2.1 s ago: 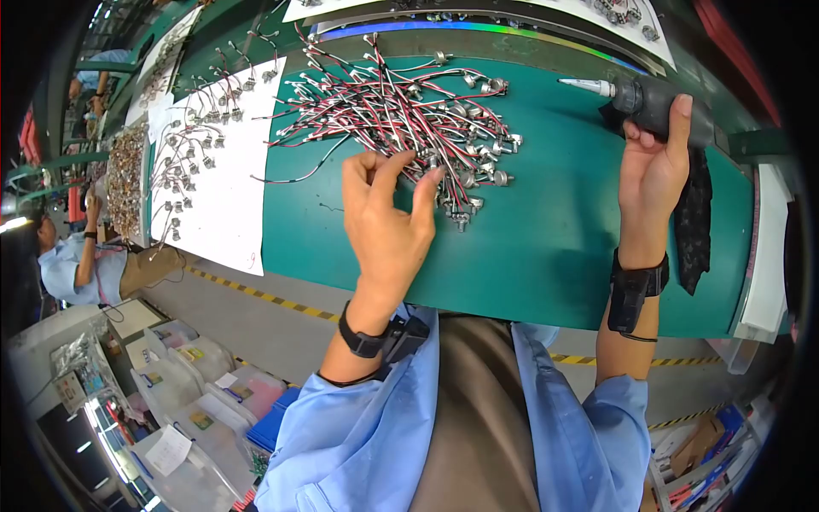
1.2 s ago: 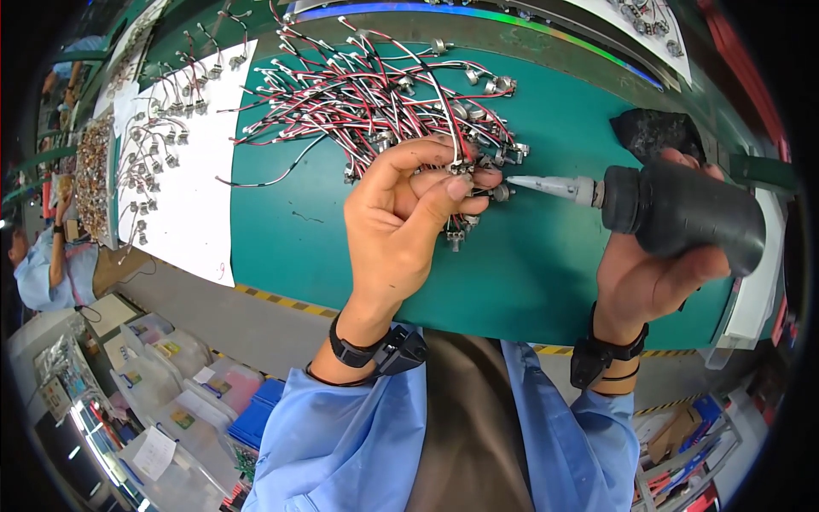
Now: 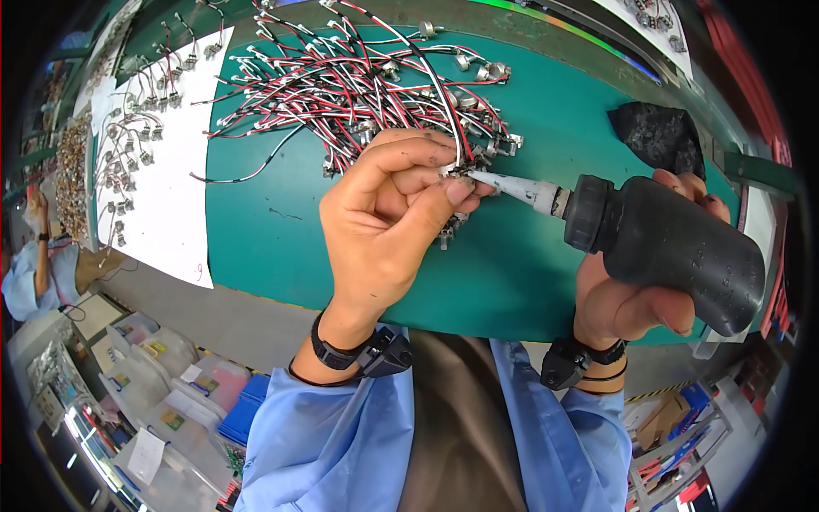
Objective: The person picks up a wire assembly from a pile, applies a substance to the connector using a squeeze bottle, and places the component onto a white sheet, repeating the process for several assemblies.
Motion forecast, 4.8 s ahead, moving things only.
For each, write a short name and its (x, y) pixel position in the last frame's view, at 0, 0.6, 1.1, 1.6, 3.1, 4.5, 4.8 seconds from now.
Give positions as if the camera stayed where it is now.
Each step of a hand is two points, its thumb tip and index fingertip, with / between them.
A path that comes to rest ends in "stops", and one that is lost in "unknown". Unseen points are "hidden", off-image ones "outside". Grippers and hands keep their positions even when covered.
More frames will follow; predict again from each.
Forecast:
black squeeze bottle with white nozzle: (659, 239) (650, 244) (659, 258) (646, 262) (646, 273) (683, 194) (680, 156)
potentiometer with red, white and black wires: (449, 110) (451, 112) (448, 107) (449, 110) (440, 110) (436, 106) (414, 98)
left hand: (453, 190)/(449, 159) (452, 191)/(448, 161) (451, 187)/(451, 158) (449, 187)/(449, 157) (454, 188)/(444, 153) (449, 179)/(449, 141) (431, 177)/(436, 140)
right hand: (662, 342)/(706, 183) (652, 367)/(713, 202) (647, 389)/(720, 218) (611, 395)/(721, 225) (588, 387)/(730, 241) (688, 248)/(724, 168) (695, 164)/(696, 136)

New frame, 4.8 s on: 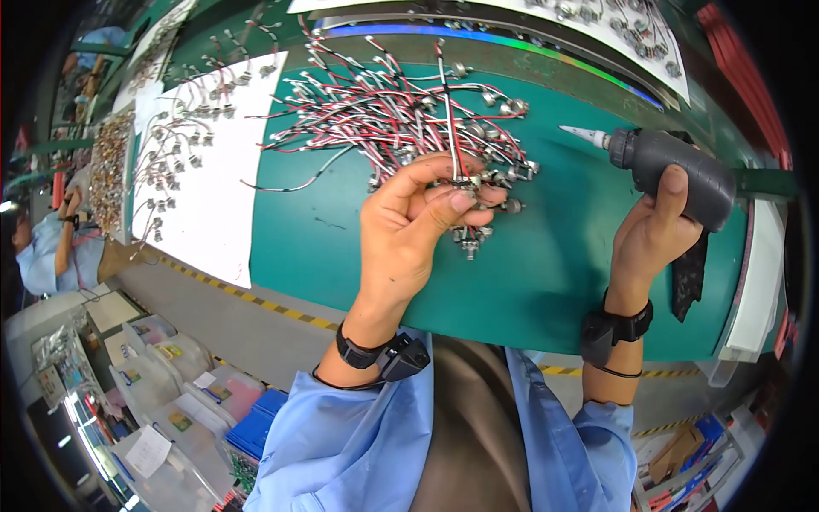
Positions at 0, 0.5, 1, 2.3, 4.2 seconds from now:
black squeeze bottle with white nozzle: (671, 170) (631, 208) (636, 216) (647, 150) (648, 153)
potentiometer with red, white and black wires: (452, 128) (449, 162) (464, 168) (215, 102) (231, 101)
left hand: (464, 191)/(468, 163) (449, 219)/(455, 190) (459, 220)/(466, 187) (225, 107)/(221, 101) (252, 104)/(243, 98)
right hand: (681, 175)/(686, 152) (673, 255)/(651, 154) (673, 264)/(655, 159) (683, 151)/(664, 136) (686, 155)/(667, 140)

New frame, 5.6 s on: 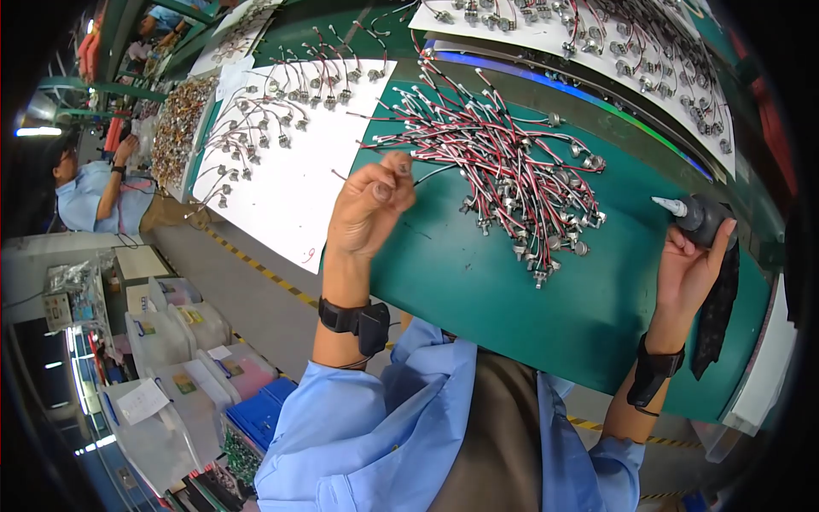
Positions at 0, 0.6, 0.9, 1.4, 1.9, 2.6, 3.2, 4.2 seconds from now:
black squeeze bottle with white nozzle: (701, 219) (702, 222) (702, 220) (701, 219) (696, 217) (707, 261) (688, 266) (680, 275)
potentiometer with red, white and black wires: hidden hidden (475, 203) (477, 199) (477, 209) (502, 201) (533, 174) (533, 177)
left hand: (378, 189)/(389, 188) (422, 203)/(435, 202) (460, 225)/(458, 217) (475, 217)/(456, 205) (478, 239)/(476, 225) (512, 243)/(511, 214) (539, 211)/(543, 191) (540, 216)/(547, 195)
right hand: (730, 228)/(716, 207) (732, 229)/(717, 210) (732, 227)/(717, 208) (727, 224)/(712, 214) (725, 222)/(710, 211) (755, 306)/(741, 222) (718, 352)/(718, 234) (688, 355)/(718, 238)

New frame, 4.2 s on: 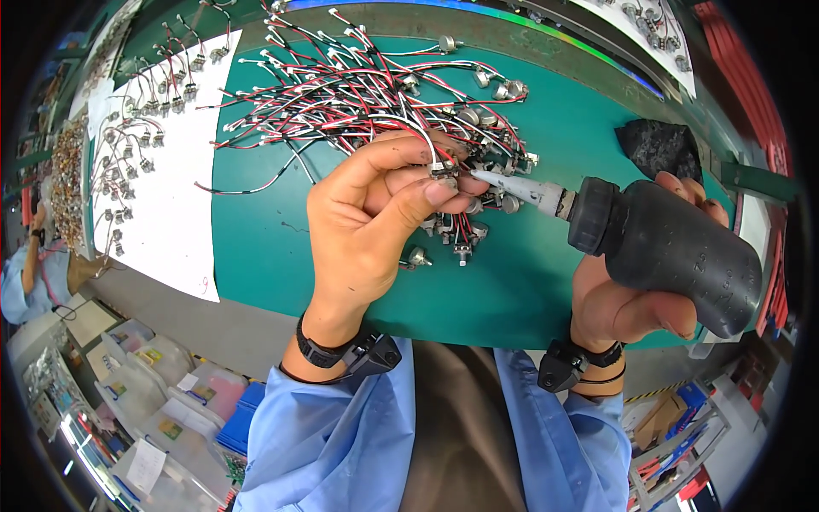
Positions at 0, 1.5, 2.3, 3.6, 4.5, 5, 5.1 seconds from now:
black squeeze bottle with white nozzle: (659, 243) (646, 250) (637, 260) (636, 264) (639, 266) stops
potentiometer with red, white and black wires: (416, 131) (410, 132) (382, 146) (416, 135) stops
right hand: (676, 359)/(707, 189) (647, 385)/(704, 199) (615, 388)/(704, 208) (596, 403)/(708, 228) (588, 389)/(709, 233) (613, 397)/(710, 231) (618, 395)/(711, 229)

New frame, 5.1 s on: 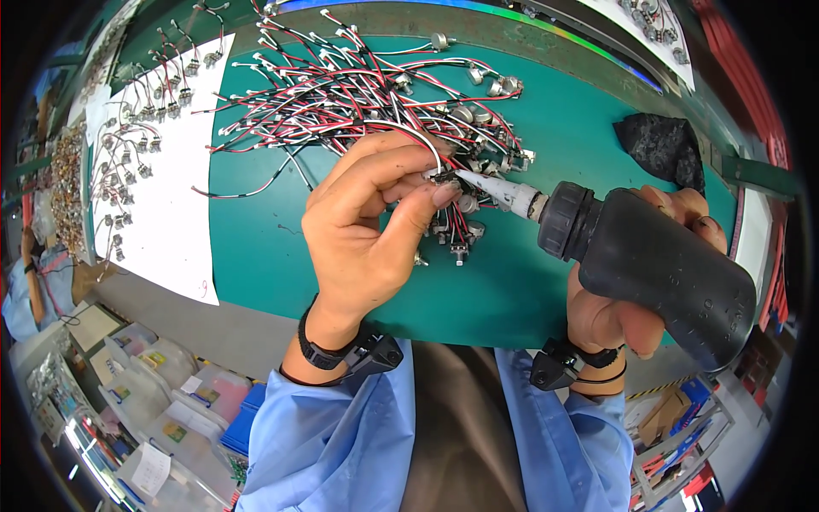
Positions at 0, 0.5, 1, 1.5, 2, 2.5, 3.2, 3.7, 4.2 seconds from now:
black squeeze bottle with white nozzle: (644, 260) (649, 248) (703, 183) (675, 129) (660, 118) (653, 115) (656, 119) (656, 121) (668, 135)
potentiometer with red, white and black wires: (409, 132) (414, 130) (411, 125) (51, 275) (98, 274) (117, 250) (115, 233) stops
potentiometer with red, white and black wires: (306, 182) (306, 182) (306, 182) (306, 182) (306, 182) (306, 182) (306, 182) (350, 239) (83, 446)
left hand: (431, 188)/(434, 156) (432, 192)/(432, 156) (417, 179)/(420, 139) (57, 297)/(40, 274) (104, 265)/(99, 262) (135, 250)/(129, 240) (258, 241)/(256, 236) (423, 266)/(405, 246) unknown
right hand: (618, 396)/(713, 225) (627, 372)/(701, 202) (748, 258)/(732, 165) (707, 141)/(688, 124) (692, 127)/(672, 112) (687, 124)/(666, 112) (697, 131)/(677, 115) (700, 134)/(679, 119) (715, 145)/(690, 128)

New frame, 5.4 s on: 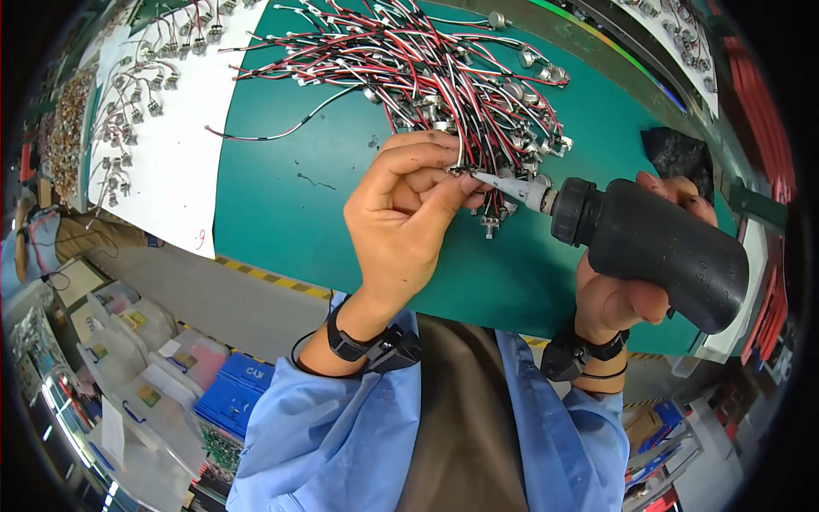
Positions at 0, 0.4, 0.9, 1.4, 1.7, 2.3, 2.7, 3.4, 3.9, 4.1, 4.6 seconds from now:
black squeeze bottle with white nozzle: (650, 243) (640, 247) (638, 254) (641, 257) (641, 257) (643, 252) (692, 166) (689, 145) stops
potentiometer with red, white and black wires: (461, 138) (465, 143) (465, 143) (461, 140) (461, 140) (464, 140) (438, 135) (114, 158) (130, 156) (127, 157) (131, 141)
left hand: (459, 180)/(451, 157) (459, 185)/(455, 164) (462, 187)/(454, 161) (464, 187)/(452, 160) (461, 187)/(452, 161) (462, 190)/(450, 162) (446, 187)/(437, 154) (122, 171)/(114, 167) (138, 175)/(127, 172) (136, 175)/(121, 173) (133, 154)/(129, 162)
right hand: (630, 341)/(692, 188) (614, 362)/(694, 201) (603, 364)/(704, 216) (599, 367)/(699, 218) (595, 368)/(698, 215) (594, 348)/(695, 211) (718, 190)/(715, 159) (722, 157)/(698, 141) stops

